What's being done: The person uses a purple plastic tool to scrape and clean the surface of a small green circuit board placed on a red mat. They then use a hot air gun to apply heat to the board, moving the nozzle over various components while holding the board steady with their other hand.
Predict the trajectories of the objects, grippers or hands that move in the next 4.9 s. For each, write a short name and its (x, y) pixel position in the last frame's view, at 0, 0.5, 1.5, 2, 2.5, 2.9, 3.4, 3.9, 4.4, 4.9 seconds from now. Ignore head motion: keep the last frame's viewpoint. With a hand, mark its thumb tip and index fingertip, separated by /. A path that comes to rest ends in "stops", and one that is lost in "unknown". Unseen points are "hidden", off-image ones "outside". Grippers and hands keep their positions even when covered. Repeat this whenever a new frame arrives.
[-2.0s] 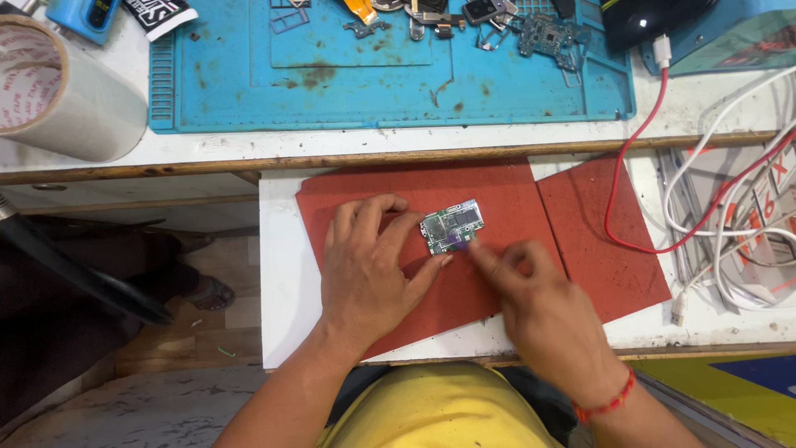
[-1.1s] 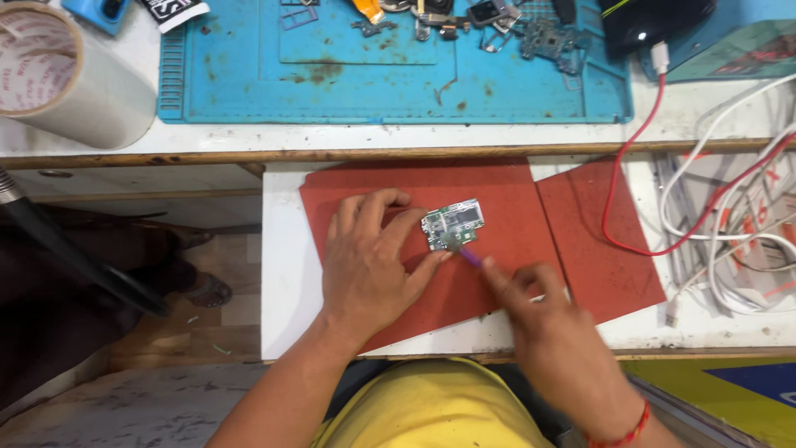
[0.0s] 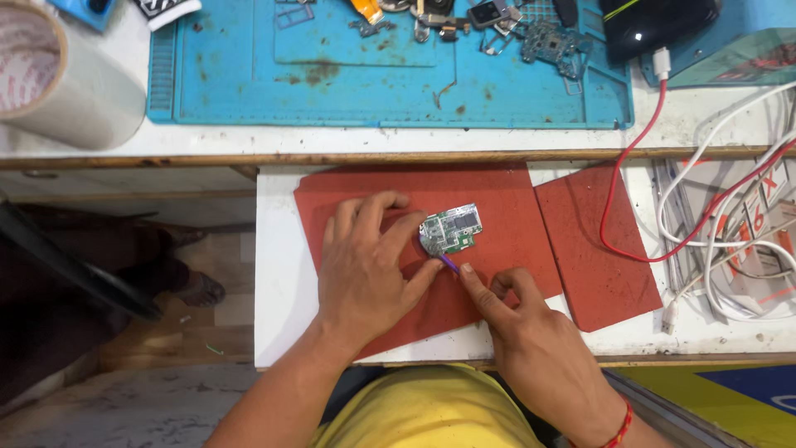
purple toothbrush: (450, 264) (458, 255) (467, 257) (444, 250) (457, 275) (488, 241) (458, 247) (450, 252) (466, 242) (469, 215)
small green circuit board: (451, 229) (453, 230) (446, 235) (449, 228) (439, 239) (443, 245) (452, 233) (450, 230) (439, 226) (439, 227)
left hand: (436, 266)/(419, 219) (443, 265)/(420, 221) (438, 268)/(413, 228) (438, 264)/(413, 220) (426, 275)/(406, 226) (426, 276)/(406, 232) (438, 268)/(416, 223) (435, 266)/(414, 220) (428, 262)/(407, 211) (427, 259)/(406, 215)
right hand: (507, 324)/(464, 266) (514, 309)/(472, 254) (516, 312)/(480, 253) (486, 308)/(458, 254) (497, 332)/(468, 273) (523, 301)/(501, 244) (505, 310)/(463, 243) (501, 313)/(461, 256) (509, 304)/(479, 243) (499, 280)/(483, 219)

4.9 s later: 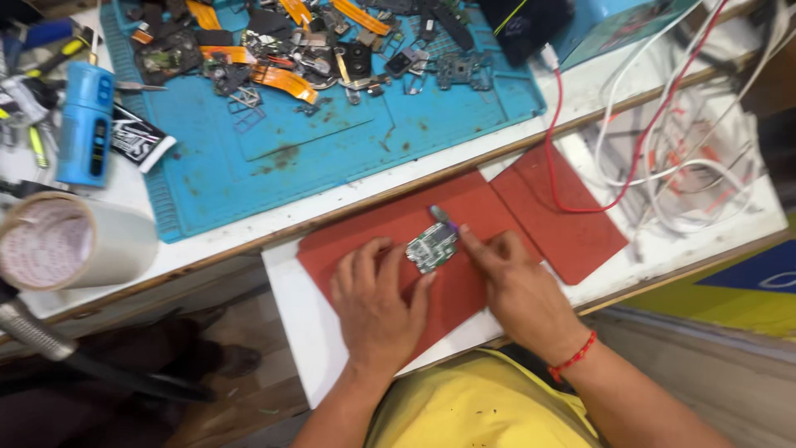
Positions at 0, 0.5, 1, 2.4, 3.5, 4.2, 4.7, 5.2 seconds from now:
purple toothbrush: (453, 228) (451, 255) (454, 246) (446, 261) (445, 262) (444, 260) (438, 270) (446, 261)
right hand: (495, 274)/(465, 228) (501, 297)/(458, 252) (513, 293)/(461, 246) (510, 288)/(454, 257) (505, 277)/(454, 258) (509, 301)/(458, 257) (488, 308)/(447, 269) (503, 300)/(455, 256)

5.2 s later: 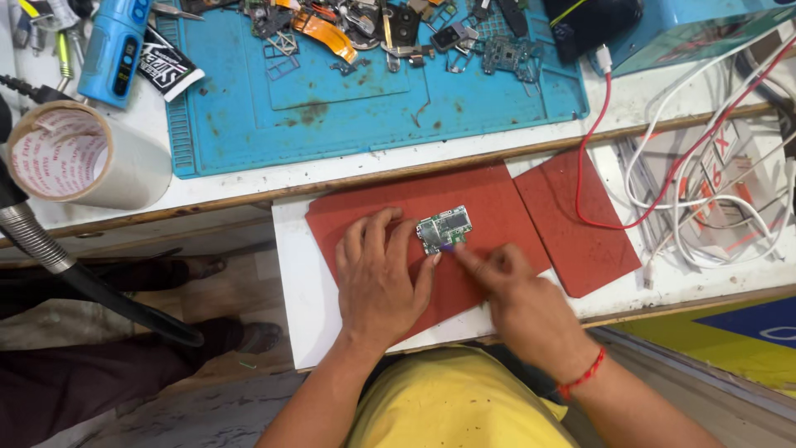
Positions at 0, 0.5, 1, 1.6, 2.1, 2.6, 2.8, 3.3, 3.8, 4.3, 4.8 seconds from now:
purple toothbrush: (449, 248) (473, 234) (469, 221) (445, 250) (444, 251) (467, 232) (461, 238) (473, 221) (457, 246) (437, 260) (457, 291)
left hand: (433, 260)/(409, 222) (431, 261)/(412, 225) (437, 260)/(414, 221) (434, 258)/(413, 221) (432, 258)/(411, 222) (441, 266)/(413, 236) (442, 267)/(411, 239) (445, 266)/(411, 241) (437, 262)/(414, 231) (465, 292)/(466, 281) (439, 313)/(445, 307)
right hand: (500, 296)/(460, 244) (513, 277)/(483, 230) (511, 258)/(482, 219) (492, 291)/(454, 251) (497, 296)/(457, 252) (509, 277)/(478, 230) (510, 289)/(475, 236) (504, 261)/(484, 219) (507, 296)/(466, 242) (477, 304)/(462, 267) (483, 290)/(469, 275)

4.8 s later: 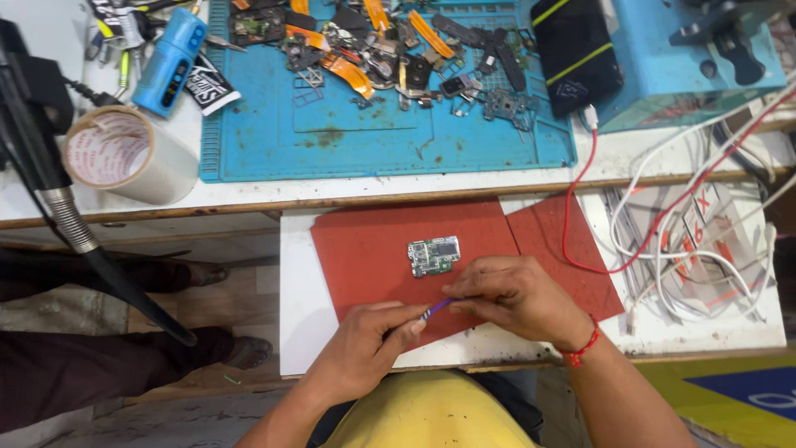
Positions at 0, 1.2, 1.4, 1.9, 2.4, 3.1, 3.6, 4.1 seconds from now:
purple toothbrush: (437, 307) (416, 276) (395, 258) (414, 263) (409, 273) (409, 271) (414, 278) (402, 274)
left hand: (417, 325)/(424, 323) (389, 317)/(399, 284) (380, 295)/(381, 273) (395, 300)/(402, 270) (386, 307)/(398, 280) (383, 306)/(399, 276) (385, 312)/(399, 285) (376, 309)/(388, 280)
right hand: (461, 310)/(449, 293) (445, 269)/(448, 235) (445, 270)/(449, 237) (444, 267)/(450, 236) (447, 271)/(445, 236) (455, 263)/(447, 235) stops

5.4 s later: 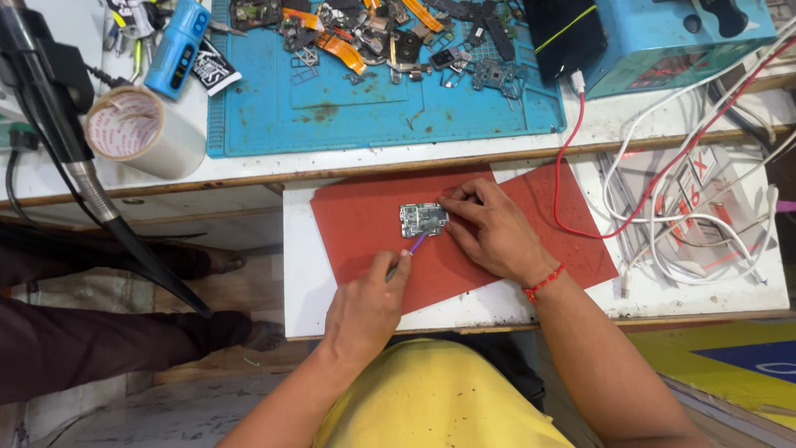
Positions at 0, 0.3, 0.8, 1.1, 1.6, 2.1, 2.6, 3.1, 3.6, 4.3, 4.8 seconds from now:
purple toothbrush: (415, 245) (398, 242) (386, 229) (398, 242) (410, 244) (408, 240) (405, 236) (389, 226) (403, 238) (403, 236) (412, 242)
left hand: (391, 278)/(403, 252) (386, 273)/(391, 249) (375, 263)/(378, 242) (375, 278)/(386, 246) (385, 279)/(396, 247) (377, 276)/(392, 243) (381, 269)/(393, 239) (370, 265)/(378, 237) (377, 274)/(391, 240) (379, 269)/(391, 239) (386, 271)/(400, 245)
right hand: (450, 227)/(442, 202) (450, 228)/(442, 201) (451, 228)/(444, 203) (450, 225)/(443, 200) (448, 223)/(441, 197) (450, 220)/(442, 195) (452, 221)/(443, 194) (443, 242)/(439, 195) (445, 235)/(439, 197) stops

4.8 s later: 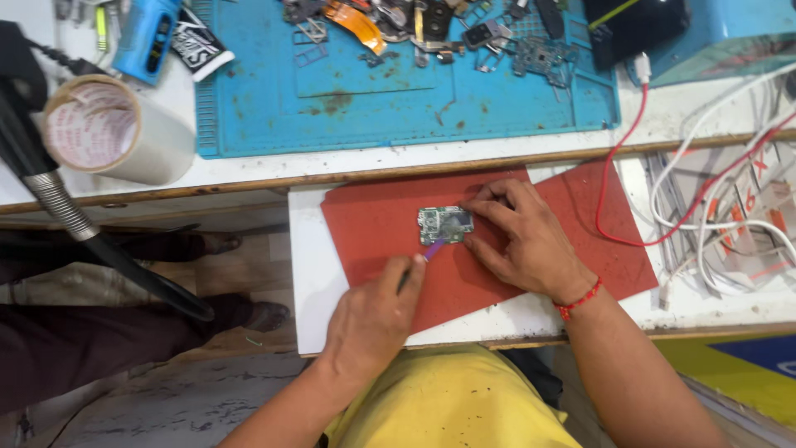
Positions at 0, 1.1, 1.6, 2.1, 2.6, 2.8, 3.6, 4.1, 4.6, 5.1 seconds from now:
purple toothbrush: (430, 253) (406, 234) (429, 245) (438, 244) (412, 243) (418, 245) (442, 260) (438, 255) (438, 259) (425, 252)
small green circuit board: (445, 224) (444, 224) (443, 223) (441, 221) (445, 225) (461, 243) (450, 230) (450, 224) stops
left hand: (401, 285)/(417, 256) (380, 278)/(393, 248) (405, 276)/(419, 248) (407, 277)/(425, 246) (380, 282)/(398, 250) (384, 282)/(401, 249) (410, 298)/(425, 267) (402, 295)/(420, 263) (404, 294)/(424, 266) (397, 285)/(412, 257)

